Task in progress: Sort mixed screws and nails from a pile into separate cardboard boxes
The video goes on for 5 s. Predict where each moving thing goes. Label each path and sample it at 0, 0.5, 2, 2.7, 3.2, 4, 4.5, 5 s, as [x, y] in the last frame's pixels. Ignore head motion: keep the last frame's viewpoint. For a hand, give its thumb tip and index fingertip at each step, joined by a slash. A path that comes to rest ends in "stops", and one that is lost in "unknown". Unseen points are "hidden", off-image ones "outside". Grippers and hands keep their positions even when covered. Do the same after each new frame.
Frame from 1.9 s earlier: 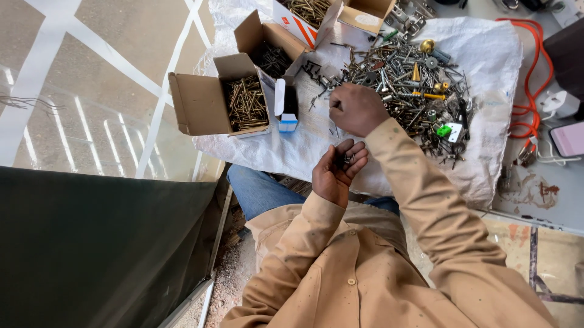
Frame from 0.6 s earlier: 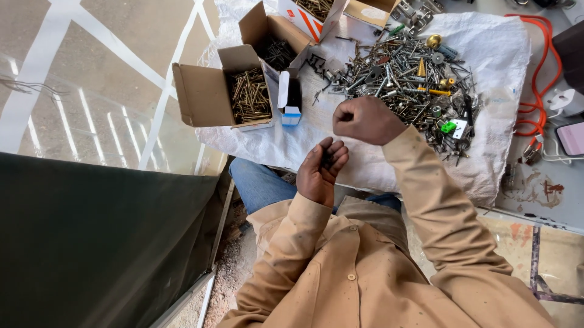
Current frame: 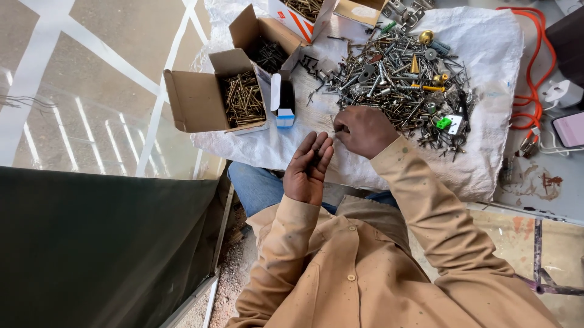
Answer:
bunch of small dark screws: [315, 159] [312, 158] hidden hidden hidden [327, 161] [336, 152] [367, 139]
left hand: [313, 151]/[314, 135] [307, 152]/[310, 133] [317, 149]/[319, 134] [320, 155]/[320, 136] [321, 156]/[319, 137] [332, 147]/[335, 130] [329, 138]/[341, 127] [359, 118]/[370, 101]
right hand: [335, 137]/[337, 126] [325, 138]/[321, 136] [350, 97]/[350, 95] [349, 109]/[342, 100] [340, 106]/[345, 104] [365, 114]/[358, 113] [351, 135]/[347, 135] [384, 114]/[370, 122]

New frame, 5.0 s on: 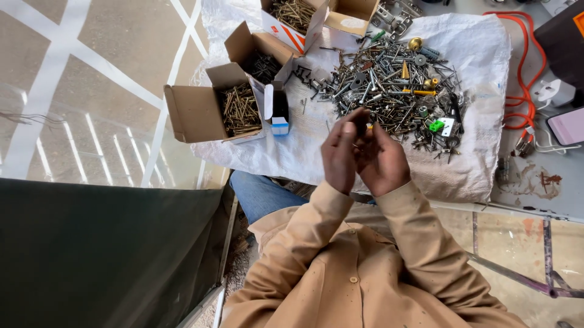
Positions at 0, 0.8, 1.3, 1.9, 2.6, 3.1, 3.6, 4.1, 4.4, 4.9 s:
bunch of small dark screws: [360, 146] [367, 139] [311, 98] [290, 105] hidden hidden hidden hidden hidden hidden
left hand: [350, 126]/[360, 110] [324, 121]/[316, 111] [263, 106]/[256, 95] [267, 110]/[260, 97] [266, 108]/[258, 97] [274, 122]/[258, 112] [316, 148]/[316, 142] [398, 178]/[400, 173] [405, 163]/[407, 160] [408, 169]/[409, 160]
right hand: [376, 122]/[362, 130] [382, 119]/[359, 119] [333, 63]/[294, 73] [290, 72]/[272, 80] [311, 63]/[274, 76] [306, 117]/[310, 111] [325, 129]/[327, 128] [406, 175]/[396, 176] [447, 158]/[450, 157] [438, 163]/[446, 161]

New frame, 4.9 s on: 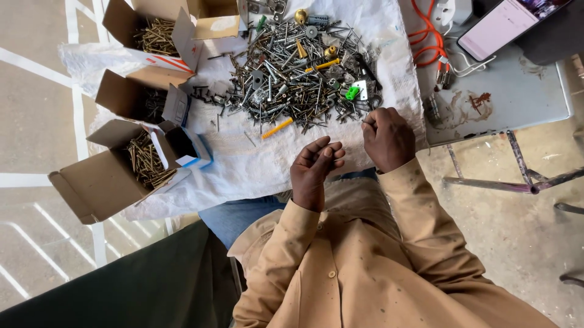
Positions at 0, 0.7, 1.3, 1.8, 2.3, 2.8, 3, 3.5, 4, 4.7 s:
left hand: [329, 151]/[329, 140] [313, 151]/[318, 142] [319, 157]/[318, 144] [317, 157]/[317, 145] [317, 157]/[317, 145] [318, 159]/[318, 147] [318, 160]/[318, 147] [314, 157]/[317, 146] stops
right hand: [364, 127]/[370, 123] [333, 149]/[330, 148] [362, 123]/[363, 115] [375, 114]/[376, 109] [365, 122]/[366, 112] [375, 110]/[376, 106] [370, 111]/[376, 107] [354, 131]/[356, 128] [355, 116]/[353, 111] [355, 126]/[354, 117]

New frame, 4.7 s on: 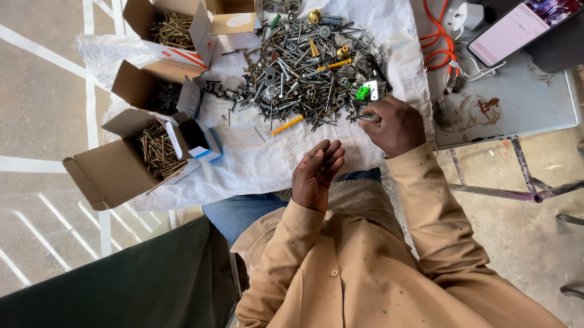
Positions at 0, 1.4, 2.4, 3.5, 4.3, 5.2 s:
right hand: [366, 124]/[365, 115] [355, 120]/[352, 121] [336, 135]/[332, 139] [354, 126]/[350, 127] [353, 117]/[350, 123] [367, 119]/[365, 117]

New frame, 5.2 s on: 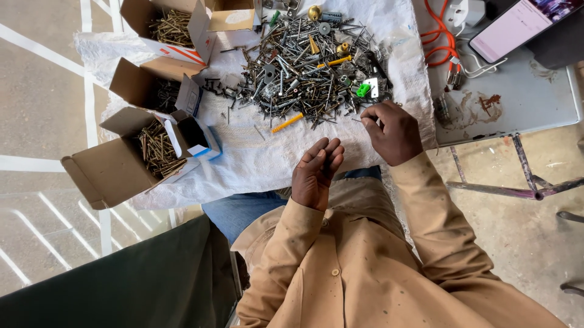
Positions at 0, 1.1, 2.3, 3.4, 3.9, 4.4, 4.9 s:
left hand: [324, 152]/[327, 141] [318, 152]/[327, 141] [315, 151]/[325, 140] [317, 151]/[326, 140] [313, 149]/[325, 140] [312, 149]/[325, 137] [322, 153]/[322, 138]
right hand: [365, 118]/[364, 115] [359, 112]/[353, 104] [343, 118]/[340, 115] [355, 109]/[349, 110] [325, 140]/[322, 145] [332, 132]/[329, 138] [348, 115]/[348, 106]

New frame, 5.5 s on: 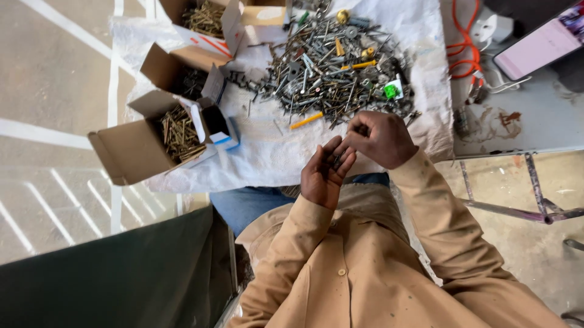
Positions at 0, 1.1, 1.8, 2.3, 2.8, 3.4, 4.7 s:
bunch of small dark screws: [334, 160] [272, 123] hidden hidden hidden hidden hidden
left hand: [319, 146]/[339, 139] [213, 144]/[205, 131] [214, 146]/[215, 138] [217, 157]/[216, 146] [217, 152]/[218, 141] [377, 149]/[381, 140] [376, 154]/[377, 148]
right hand: [347, 134]/[350, 133] [279, 93]/[255, 104] [184, 98]/[183, 106] [154, 123]/[158, 110] [223, 145]/[222, 118] [389, 105]/[397, 87] [420, 128]/[420, 123]

